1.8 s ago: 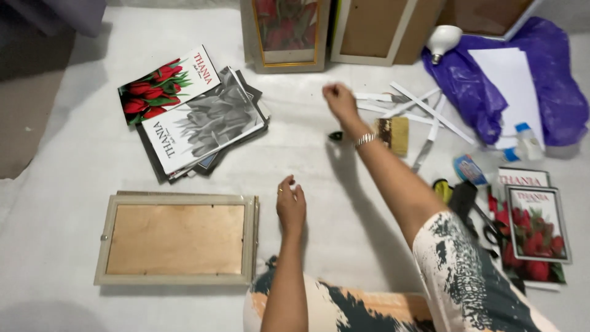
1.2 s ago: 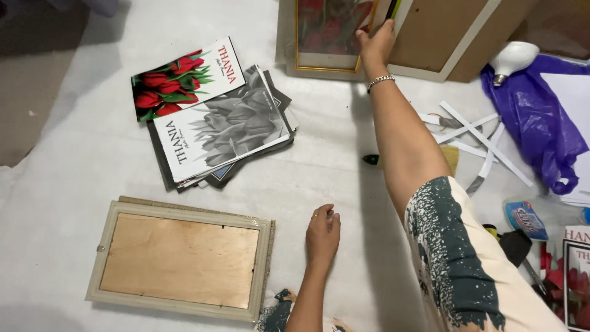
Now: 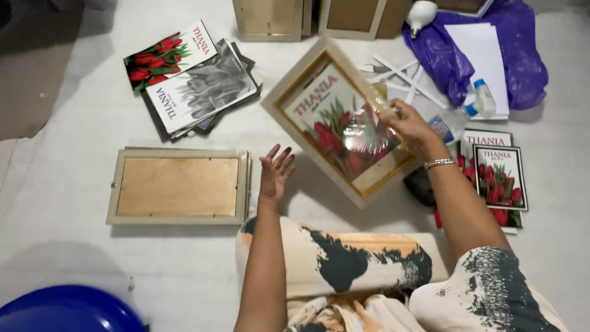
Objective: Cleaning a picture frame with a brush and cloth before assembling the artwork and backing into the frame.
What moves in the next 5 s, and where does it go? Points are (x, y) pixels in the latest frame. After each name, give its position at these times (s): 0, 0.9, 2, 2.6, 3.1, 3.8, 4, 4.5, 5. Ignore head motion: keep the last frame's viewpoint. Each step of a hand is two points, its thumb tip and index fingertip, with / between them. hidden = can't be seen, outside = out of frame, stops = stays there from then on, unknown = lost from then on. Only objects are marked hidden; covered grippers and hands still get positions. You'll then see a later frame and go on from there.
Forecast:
gold-trimmed picture frame with red tulip print: (343, 122) (331, 165) (327, 166) (327, 166) (325, 169) (321, 165) (324, 167) (323, 167) (329, 167)
wide wooden paintbrush: (356, 89) (356, 89) (356, 89) (356, 89) (356, 89) (345, 99) (314, 109) (366, 133) (393, 140)
left hand: (258, 155)/(277, 145) (289, 176)/(294, 180) (257, 168)/(260, 176) (274, 169)/(274, 172) (274, 169)/(276, 173) (268, 165)/(274, 172) stops
right hand: (377, 122)/(383, 109) (389, 180)/(400, 171) (389, 178)/(387, 178) (392, 185)/(395, 183) (348, 135)/(348, 132) (336, 105)/(336, 98) (314, 102)/(319, 99) (358, 133)/(361, 128) (395, 132)/(400, 125)

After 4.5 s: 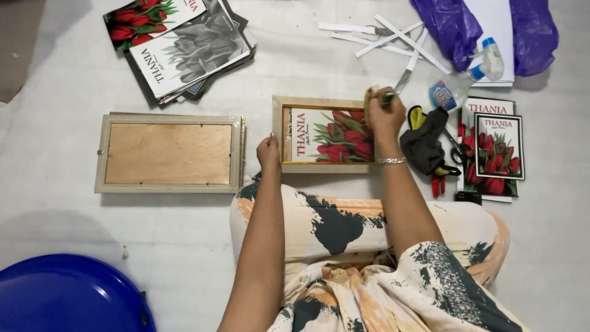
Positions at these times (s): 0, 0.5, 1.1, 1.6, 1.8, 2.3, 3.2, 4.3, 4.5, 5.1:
wide wooden paintbrush: (380, 100) (404, 108) (380, 103) (358, 110) (425, 114) (308, 120) (344, 145) (426, 143) (395, 158) (365, 147)
left hand: (273, 134)/(279, 139) (275, 136)/(278, 137) (274, 137)/(278, 138) (272, 138)/(276, 138) (274, 137)/(277, 137) (256, 131)/(276, 137) stops
right hand: (372, 100)/(375, 94) (408, 99)/(413, 93) (386, 97)/(388, 90) (368, 105)/(370, 100) (427, 109)/(430, 104) (314, 116)/(315, 108) (344, 135)/(351, 136) (425, 142)/(428, 128) (404, 148)/(403, 144) (371, 136)/(370, 126)

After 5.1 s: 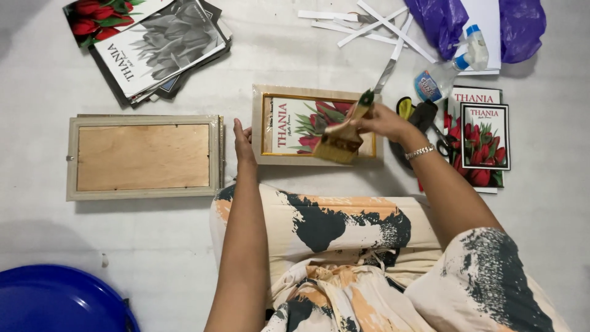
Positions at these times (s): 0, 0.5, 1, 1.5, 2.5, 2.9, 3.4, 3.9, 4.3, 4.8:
wide wooden paintbrush: (345, 135) (321, 129) (314, 104) (320, 77) (287, 76) (296, 88) (361, 93) (373, 107) (297, 123) (401, 134)
right hand: (350, 124)/(349, 113) (326, 117)/(326, 104) (316, 97)/(320, 86) (319, 71)/(326, 62) (286, 66)/(296, 56) (298, 75)/(307, 71) (365, 90)/(369, 86) (380, 102)/(386, 100) (301, 115)/(306, 111) (406, 131)/(409, 134)

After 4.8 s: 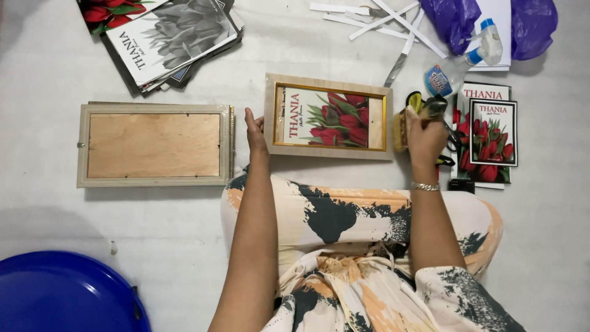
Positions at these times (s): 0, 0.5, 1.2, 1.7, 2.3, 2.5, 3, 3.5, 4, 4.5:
wide wooden paintbrush: (413, 124) (317, 131) (418, 101) (401, 92) (300, 125) (308, 75) (295, 85) (407, 92) (306, 110) (361, 110)
right hand: (417, 121)/(420, 124) (326, 131)/(330, 126) (424, 98)/(429, 98) (408, 84)/(415, 80) (305, 108)/(307, 102) (310, 66)/(315, 62) (303, 73)/(311, 69) (417, 85)/(425, 88) (312, 102)/(318, 106) (373, 109)/(377, 105)

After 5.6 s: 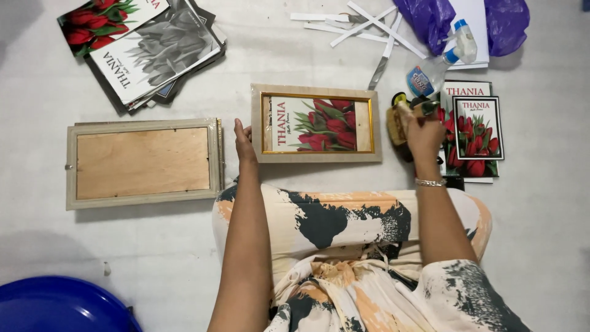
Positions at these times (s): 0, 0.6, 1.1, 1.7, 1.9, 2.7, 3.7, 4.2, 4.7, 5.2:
wide wooden paintbrush: (407, 120) (379, 86) (372, 71) (317, 89) (285, 127) (284, 61) (287, 110) (355, 112) (370, 132) (411, 76)
left hand: (235, 120)/(258, 125) (235, 120)/(258, 125) (235, 123)/(256, 125) (235, 120)/(258, 125) (235, 120)/(260, 123) (230, 121)/(261, 125) (229, 121)/(258, 125) (232, 123)/(259, 127) (256, 130)/(258, 131) (256, 126)/(258, 129)
right hand: (407, 120)/(413, 115) (388, 86)/(390, 72) (373, 72)/(375, 60) (320, 82)/(325, 70) (291, 116)/(290, 110) (282, 57)/(292, 47) (288, 104)/(295, 99) (361, 112)/(360, 119) (379, 124)/(384, 124) (401, 102)/(402, 87)

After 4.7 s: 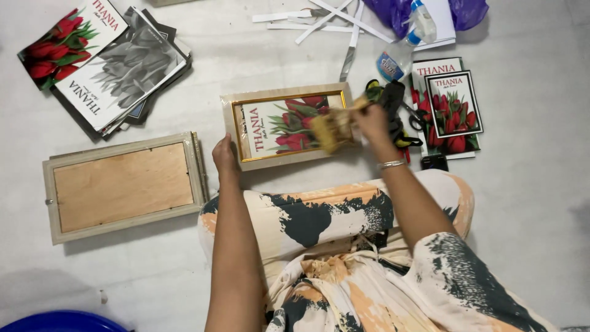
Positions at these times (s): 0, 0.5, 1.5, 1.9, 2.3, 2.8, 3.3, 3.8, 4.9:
wide wooden paintbrush: (339, 124) (368, 63) (355, 78) (359, 49) stops
clear spray bottle with blue label: (401, 53) (401, 53) (401, 53) (401, 53) (401, 53) (410, 45) (396, 100) (364, 139) (366, 115)
right hand: (350, 114)/(355, 113) (367, 90)/(365, 75) (348, 100)/(362, 94) (363, 77)/(368, 62) (367, 79)/(365, 67) (411, 25)/(424, 23) (389, 72)/(391, 65) (335, 129)/(344, 126) (348, 96)/(362, 82)

